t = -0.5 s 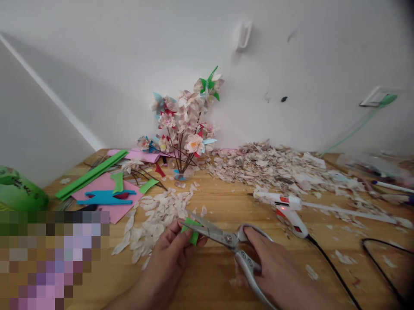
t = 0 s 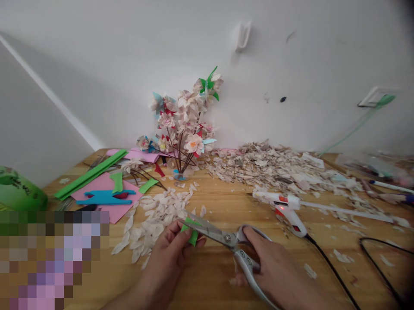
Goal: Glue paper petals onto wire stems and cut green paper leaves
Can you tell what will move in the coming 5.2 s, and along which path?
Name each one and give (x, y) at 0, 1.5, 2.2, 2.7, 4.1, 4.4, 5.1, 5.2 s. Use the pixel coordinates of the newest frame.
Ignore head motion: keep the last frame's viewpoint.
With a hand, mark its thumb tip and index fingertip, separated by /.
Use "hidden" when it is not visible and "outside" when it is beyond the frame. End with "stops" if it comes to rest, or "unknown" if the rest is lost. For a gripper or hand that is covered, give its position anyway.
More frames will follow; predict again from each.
right hand: (237, 272)/(244, 251) (240, 279)/(243, 252) (242, 278)/(245, 254) (242, 281)/(243, 251) (240, 281)/(245, 255) (240, 281)/(245, 256) (238, 289)/(241, 250) (238, 290)/(242, 251)

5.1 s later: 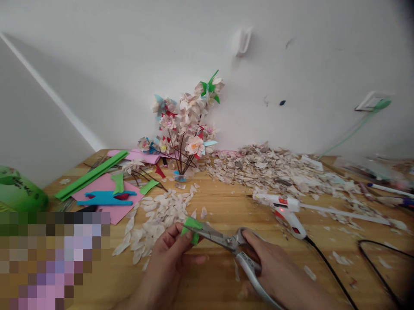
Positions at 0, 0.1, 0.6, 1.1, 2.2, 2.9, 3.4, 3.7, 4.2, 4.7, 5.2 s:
right hand: (239, 290)/(242, 252) (238, 292)/(242, 253) (239, 282)/(245, 256) (241, 285)/(243, 254) (241, 282)/(246, 256) (242, 293)/(244, 253) (242, 283)/(247, 256) (241, 284)/(248, 257) (244, 292)/(245, 253) (243, 293)/(245, 251) (241, 283)/(248, 256)

